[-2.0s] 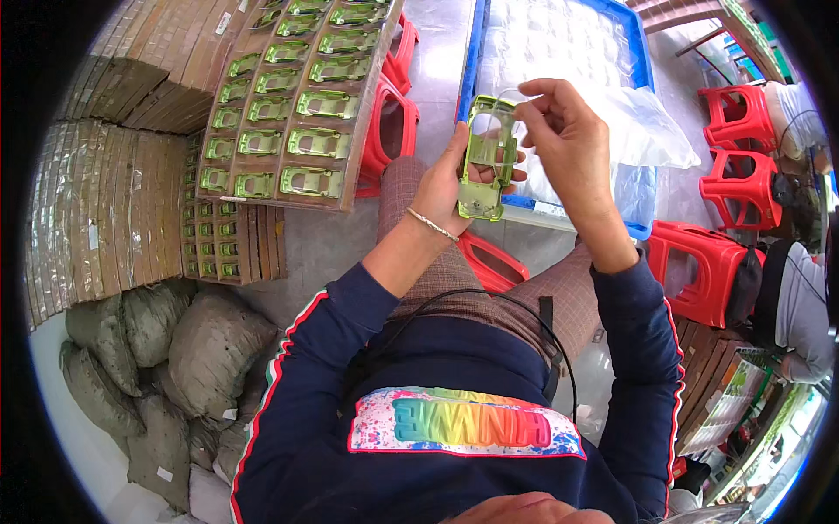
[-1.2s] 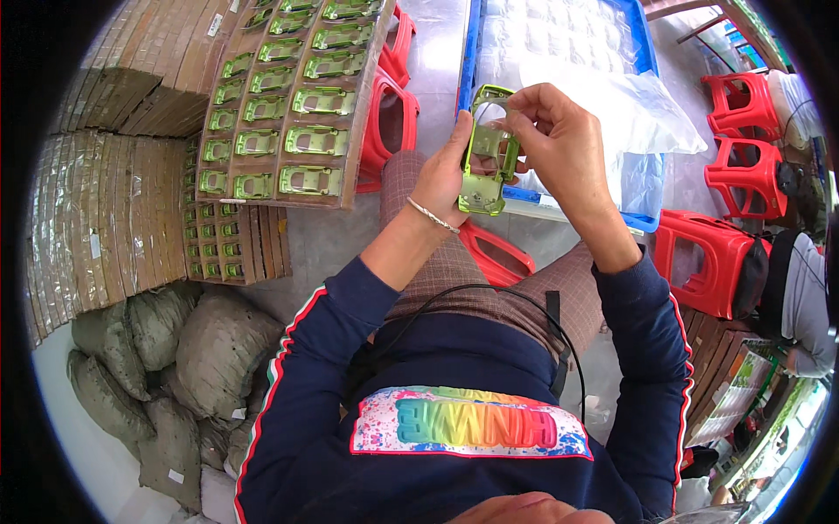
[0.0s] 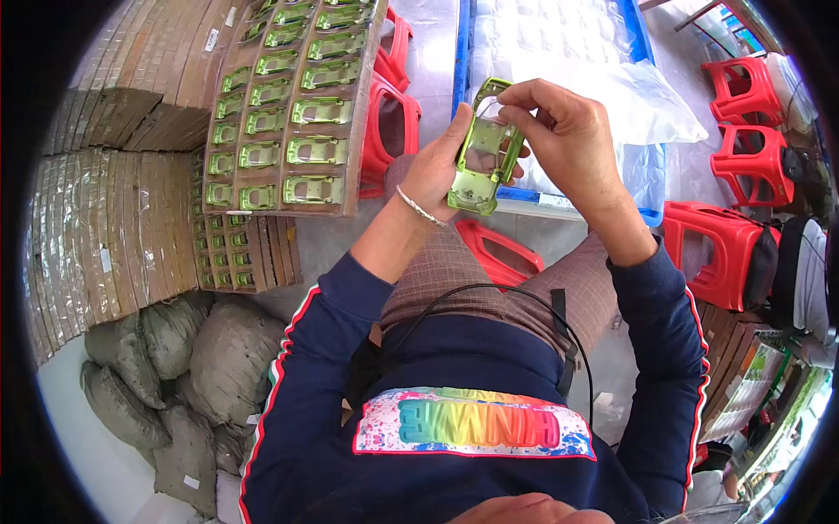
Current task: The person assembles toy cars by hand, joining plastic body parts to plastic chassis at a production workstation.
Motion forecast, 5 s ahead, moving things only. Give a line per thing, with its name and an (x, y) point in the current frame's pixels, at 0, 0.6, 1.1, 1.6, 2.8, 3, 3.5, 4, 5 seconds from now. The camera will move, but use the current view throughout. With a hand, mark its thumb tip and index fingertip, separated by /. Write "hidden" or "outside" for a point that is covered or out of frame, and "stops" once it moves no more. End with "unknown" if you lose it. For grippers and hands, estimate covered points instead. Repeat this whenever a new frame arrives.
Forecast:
green toy car body shell: (486, 147) (495, 164) (502, 162) (509, 161) (517, 159) (518, 152) (521, 150) (516, 183) (506, 176)
clear plastic car window insert: (488, 128) (497, 147) (506, 144) (511, 146) (521, 142) (522, 137) (524, 133) (519, 169) (511, 161)
left hand: (454, 105)/(509, 124) (468, 122)/(516, 147) (473, 117)/(527, 141) (478, 116)/(534, 145) (486, 113)/(539, 144) (485, 109)/(538, 138) (488, 105)/(544, 137) (515, 156)/(538, 171) (474, 119)/(522, 150)
right hand: (510, 113)/(508, 102) (518, 135)/(521, 128) (523, 129)/(526, 126) (529, 123)/(531, 123) (540, 120)/(546, 121) (539, 119)/(542, 119) (540, 116)/(539, 111) (528, 149)/(539, 145) (531, 136)/(542, 133)

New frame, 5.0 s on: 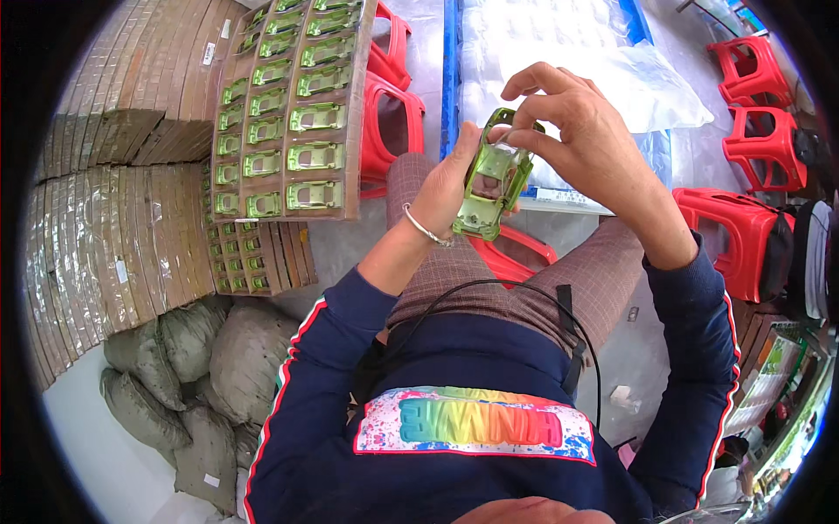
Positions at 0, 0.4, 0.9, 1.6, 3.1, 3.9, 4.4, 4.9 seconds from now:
green toy car body shell: (497, 174) (498, 172) (495, 174) (491, 176) (500, 195) (496, 194) (499, 196) (501, 188)
clear plastic car window insert: (497, 160) (498, 158) (498, 159) (496, 161) (502, 184) (498, 182) (500, 183) (503, 175)
left hand: (457, 119)/(513, 146) (466, 120)/(517, 150) (466, 122)/(518, 156) (464, 123)/(514, 153) (501, 203)/(518, 169) (489, 196)/(509, 152) (497, 197)/(515, 159) (500, 188)/(517, 148)
right hand: (516, 132)/(529, 128) (513, 131)/(522, 127) (514, 130)/(518, 123) (508, 126)/(518, 125) (521, 171)/(522, 160) (522, 165)/(518, 148) (529, 173)/(525, 156) (521, 149)/(524, 123)

